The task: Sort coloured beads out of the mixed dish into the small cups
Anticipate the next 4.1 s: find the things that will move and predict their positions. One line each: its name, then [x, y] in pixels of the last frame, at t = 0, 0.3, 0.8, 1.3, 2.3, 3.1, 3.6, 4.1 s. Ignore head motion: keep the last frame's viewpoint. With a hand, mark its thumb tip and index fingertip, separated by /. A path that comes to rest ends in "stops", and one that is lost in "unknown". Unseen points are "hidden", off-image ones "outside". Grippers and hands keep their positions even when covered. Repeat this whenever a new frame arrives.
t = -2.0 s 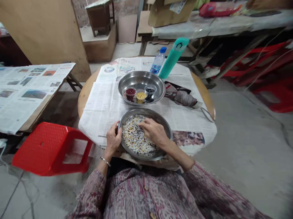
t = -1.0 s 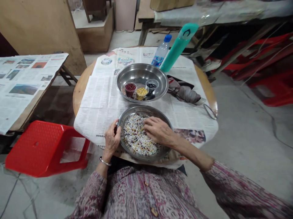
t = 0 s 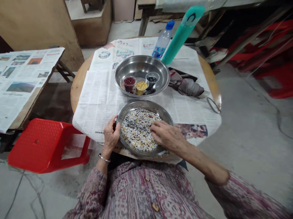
right hand: [153, 131]/[152, 134] [141, 126]/[138, 125] [146, 145]/[142, 148] [139, 118]/[137, 114] [147, 134]/[143, 132] [149, 139]/[146, 142] [145, 121]/[141, 118] [127, 137]/[125, 137]

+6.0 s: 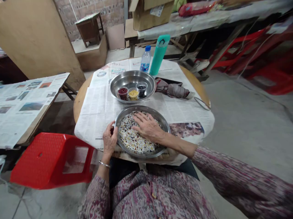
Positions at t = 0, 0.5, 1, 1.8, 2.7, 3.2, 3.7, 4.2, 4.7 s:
left hand: [116, 128]/[115, 122] [116, 128]/[115, 122] [115, 127]/[114, 122] [133, 129]/[138, 125] [145, 140]/[146, 138] [145, 140]/[144, 128] [141, 127]/[145, 126] [145, 147]/[152, 147] [133, 125]/[137, 127]
right hand: [133, 126]/[132, 116] [123, 123]/[123, 119] [143, 129]/[140, 129] [142, 126]/[135, 125] [155, 126]/[148, 124] stops

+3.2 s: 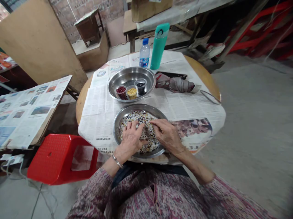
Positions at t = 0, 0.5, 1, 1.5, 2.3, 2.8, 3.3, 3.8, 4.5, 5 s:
left hand: [146, 140]/[144, 127] [142, 126]/[146, 125] [145, 146]/[153, 147] [133, 124]/[138, 127] [144, 128]/[149, 124] [140, 137]/[144, 137] [147, 126]/[150, 123] [132, 140]/[135, 139] [129, 140]/[130, 146] [127, 139]/[129, 142]
right hand: [155, 125]/[148, 123] [155, 125]/[148, 123] [155, 125]/[148, 123] [156, 125]/[149, 123] [156, 123]/[151, 119] [156, 123]/[150, 119] [157, 122]/[152, 117] [152, 125]/[149, 122] [146, 125]/[144, 124] [138, 143]/[137, 145]

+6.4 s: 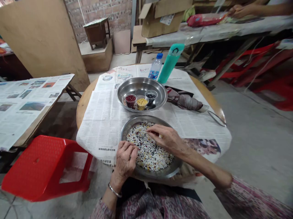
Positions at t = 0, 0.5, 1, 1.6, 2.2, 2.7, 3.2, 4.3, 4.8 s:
small red bead: [146, 132] [132, 98] [130, 97] hidden hidden hidden hidden hidden hidden
left hand: [135, 148]/[141, 152] [136, 149]/[140, 151] [137, 148]/[141, 151] [132, 147]/[137, 146] [132, 147]/[136, 144] [132, 147]/[133, 137] stops
right hand: [149, 132]/[145, 133] [133, 98]/[131, 98] [131, 96]/[130, 97] [144, 159]/[143, 163] [140, 151]/[136, 151] [152, 139]/[151, 138] [136, 143]/[131, 142] [142, 131]/[141, 127] [154, 143]/[149, 144]

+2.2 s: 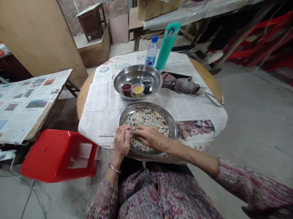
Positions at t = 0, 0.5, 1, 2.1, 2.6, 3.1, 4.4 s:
left hand: [128, 132]/[132, 129] [128, 132]/[129, 124] [128, 131]/[128, 123] [128, 131]/[130, 124] [128, 131]/[130, 125] [128, 131]/[130, 125] [152, 123]/[156, 123]
right hand: [136, 136]/[134, 136] [148, 124]/[147, 124] [133, 130]/[128, 129] [139, 118]/[137, 115] [150, 128]/[146, 129] [143, 137]/[138, 140] [169, 127]/[163, 121]

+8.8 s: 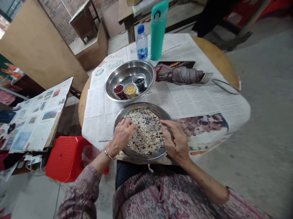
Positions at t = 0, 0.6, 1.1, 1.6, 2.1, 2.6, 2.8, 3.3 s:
left hand: [136, 130]/[136, 130] [153, 144]/[155, 139] [144, 121]/[144, 117] [147, 132]/[152, 133] [142, 140]/[140, 126] [141, 132]/[146, 132] [139, 148]/[144, 150] [147, 129]/[145, 116]

